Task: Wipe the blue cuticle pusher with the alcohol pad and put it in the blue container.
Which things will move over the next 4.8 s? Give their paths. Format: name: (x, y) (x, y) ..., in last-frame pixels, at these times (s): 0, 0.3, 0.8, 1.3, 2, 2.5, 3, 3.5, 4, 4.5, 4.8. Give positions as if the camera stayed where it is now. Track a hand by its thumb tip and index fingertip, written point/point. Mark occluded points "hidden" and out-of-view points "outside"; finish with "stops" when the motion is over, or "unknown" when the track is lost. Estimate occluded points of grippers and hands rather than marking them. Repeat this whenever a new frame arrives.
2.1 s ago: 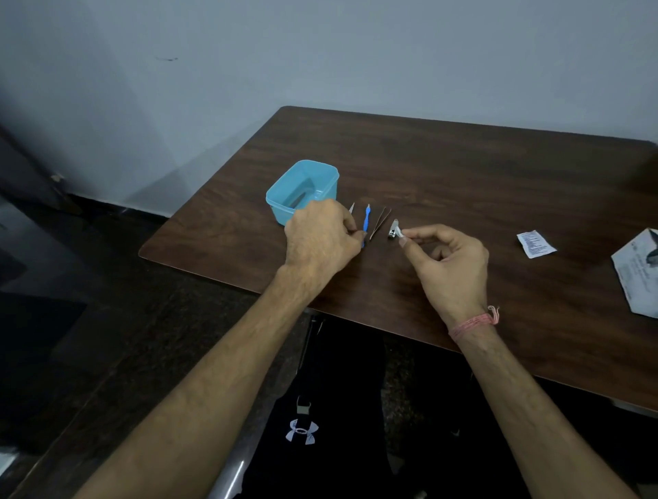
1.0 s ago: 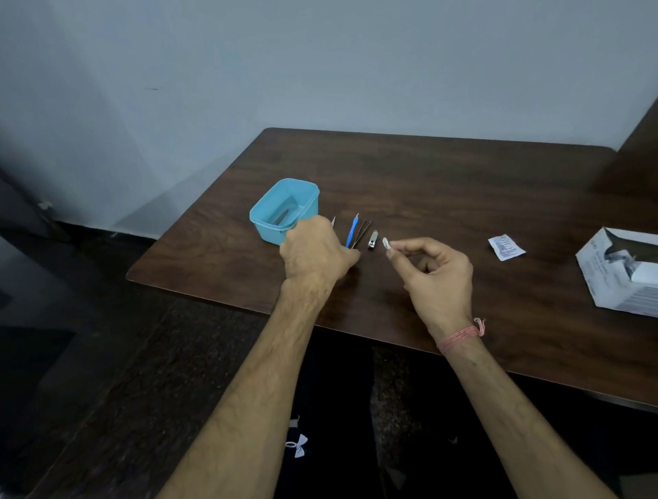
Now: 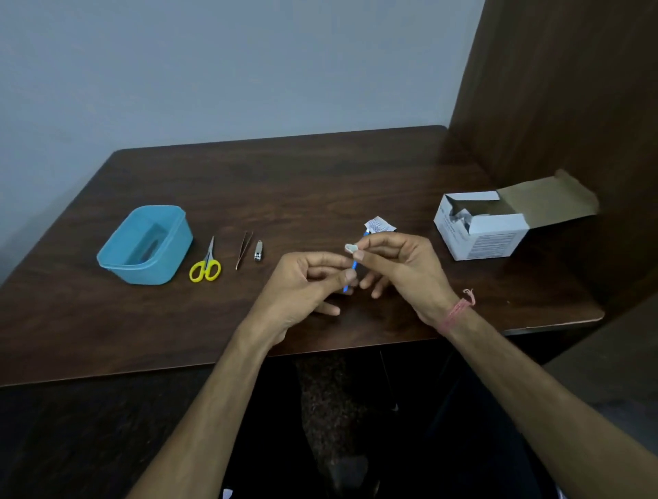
blue cuticle pusher: (356, 263) (349, 262) (336, 250) (339, 252) (340, 255) (340, 254) (331, 258) (338, 255) stops
small white alcohol pad: (351, 248) (353, 241) (364, 226) (347, 242) (350, 245) (352, 244) (347, 248) (355, 240) (357, 235) (346, 245) (353, 235)
left hand: (350, 273)/(353, 265) (338, 271)/(343, 269) (337, 251)/(343, 247) (336, 256)/(346, 252) (337, 259)/(347, 255) (338, 255)/(348, 262) (335, 252)/(346, 259) (331, 253)/(344, 266) (327, 251)/(344, 257) stops
right hand: (356, 256)/(356, 252) (360, 248)/(361, 244) (371, 234)/(373, 230) (363, 251)/(354, 240) (367, 254)/(360, 244) (367, 253)/(358, 245) (363, 255)/(355, 247) (367, 251)/(361, 243) (372, 243)/(366, 234) (362, 251)/(355, 244) (369, 246)/(360, 234)

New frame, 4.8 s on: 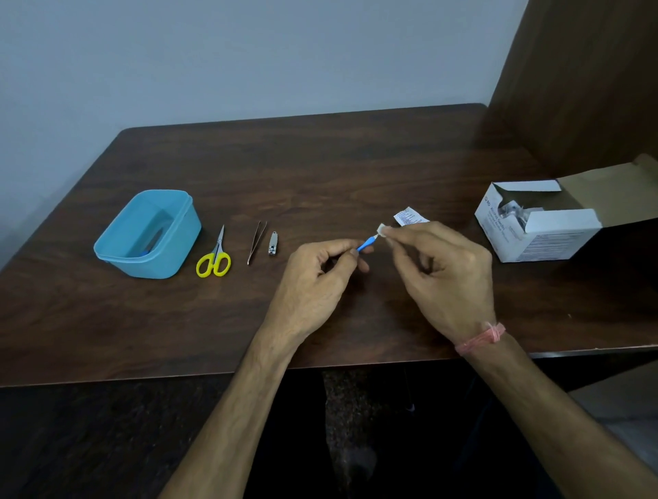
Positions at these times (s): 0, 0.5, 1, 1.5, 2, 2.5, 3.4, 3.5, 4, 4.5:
small white alcohol pad: (382, 229) (374, 238) (374, 237) (374, 239) (377, 239) (379, 236) (377, 240) (374, 242) (377, 237) (403, 224)
right hand: (402, 243)/(391, 229) (395, 245)/(383, 234) (394, 243)/(384, 232) (394, 245)/(386, 234) (394, 247)/(384, 236) (395, 248)/(385, 237) (395, 249)/(384, 240) (395, 250)/(384, 242) (397, 247)/(384, 237) (418, 235)/(408, 225)

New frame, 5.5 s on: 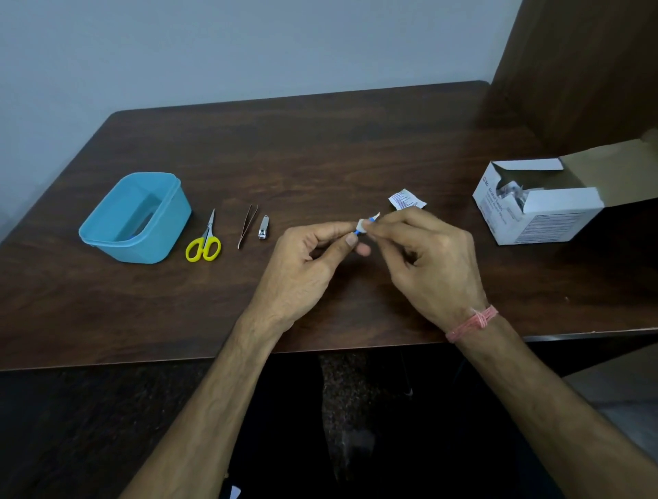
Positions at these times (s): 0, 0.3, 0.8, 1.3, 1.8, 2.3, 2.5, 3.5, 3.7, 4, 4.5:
small white alcohol pad: (362, 225) (372, 218) (377, 214) (366, 223) (364, 225) (360, 226) (369, 217) (357, 231) (366, 224) stops
left hand: (351, 236)/(368, 230) (350, 234)/(367, 225) (351, 234)/(368, 225) (353, 235)/(369, 226) (341, 245)/(367, 226) (343, 243)/(334, 199) (344, 242)/(335, 199) (343, 244)/(355, 218) (345, 243)/(362, 219) (340, 254)/(354, 213) (337, 252)/(341, 205)
right hand: (386, 228)/(372, 220) (389, 223)/(379, 213) (392, 222)/(384, 210) (385, 229)/(374, 218) (383, 231)/(371, 220) (384, 232)/(367, 222) (393, 224)/(378, 214) (384, 234)/(365, 225) (392, 228)/(374, 217) stops

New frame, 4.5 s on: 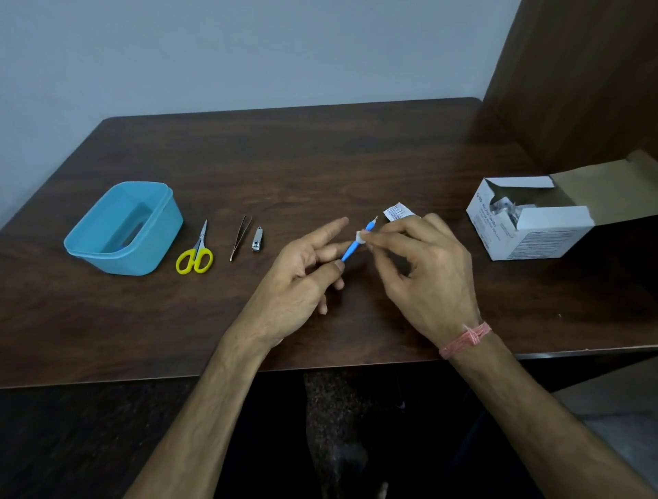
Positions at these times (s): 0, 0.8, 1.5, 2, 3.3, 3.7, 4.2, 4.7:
blue cuticle pusher: (353, 247) (353, 246) (357, 240) (359, 237) (352, 246) (344, 253) (339, 248) (339, 248)
small white alcohol pad: (361, 237) (353, 250) (353, 251) (351, 259) (346, 260) (336, 276) (334, 287) (334, 289)
left hand: (332, 266)/(337, 218) (329, 268)/(342, 223) (339, 269)/(355, 229) (347, 272)/(354, 227) (343, 262)/(350, 226) (352, 239)/(356, 247) (344, 235)/(346, 238) (345, 235)/(345, 238)
right hand: (380, 241)/(368, 231) (372, 248)/(362, 244) (379, 247)/(360, 241) (379, 250)/(357, 247) (373, 255)/(352, 254) (368, 269)/(344, 267) (356, 273)/(338, 274) (352, 283)/(343, 282)

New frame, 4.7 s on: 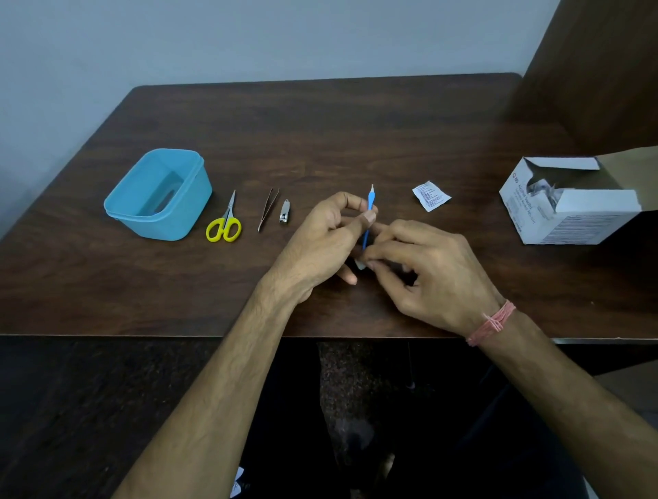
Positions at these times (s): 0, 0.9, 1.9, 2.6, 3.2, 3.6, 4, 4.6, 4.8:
blue cuticle pusher: (367, 223) (366, 220) (372, 220) (378, 227) (380, 226) stops
small white alcohol pad: (360, 263) (360, 257) (368, 242) (379, 227) (379, 228) (394, 209) (395, 212) (399, 204) (395, 206)
left hand: (374, 210)/(373, 213) (371, 208)/(371, 208) (360, 226)/(384, 205) (366, 254)/(392, 215) (376, 240)/(392, 211) (374, 243)/(394, 215) (375, 244)/(396, 216) (378, 243)/(400, 213) (377, 242)/(399, 209)
right hand: (379, 258)/(370, 256) (377, 253)/(371, 247) (385, 240)/(379, 233) (397, 227)/(390, 221) (399, 225)/(391, 220) (414, 213)/(407, 206) (412, 214)/(406, 208) (419, 210)/(412, 206) (414, 213)/(406, 207)

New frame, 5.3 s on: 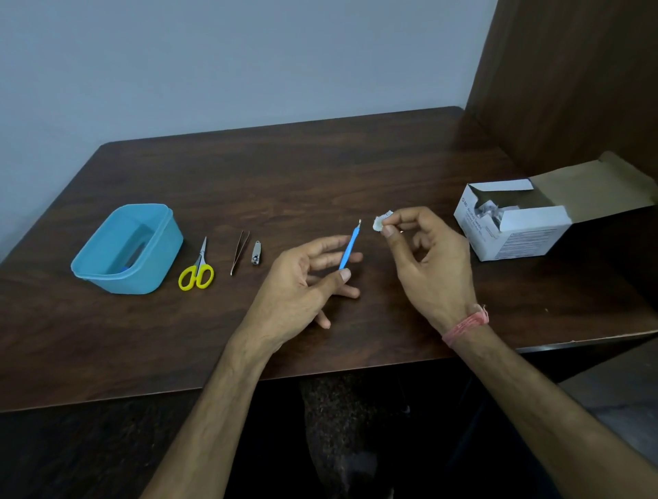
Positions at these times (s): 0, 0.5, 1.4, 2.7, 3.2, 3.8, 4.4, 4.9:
small white alcohol pad: (379, 223) (370, 228) (364, 234) (365, 236) (361, 236) (371, 227) (364, 236) (366, 234)
left hand: (345, 273)/(349, 238) (347, 276)/(356, 242) (353, 278)/(358, 254) (349, 275)/(354, 254) stops
right hand: (392, 230)/(389, 227) (379, 240)/(374, 228) (382, 247)/(372, 235) (377, 247)/(369, 238) (374, 246)/(366, 235) (385, 236)/(378, 225) (384, 243)/(369, 230) (389, 240)/(370, 228)

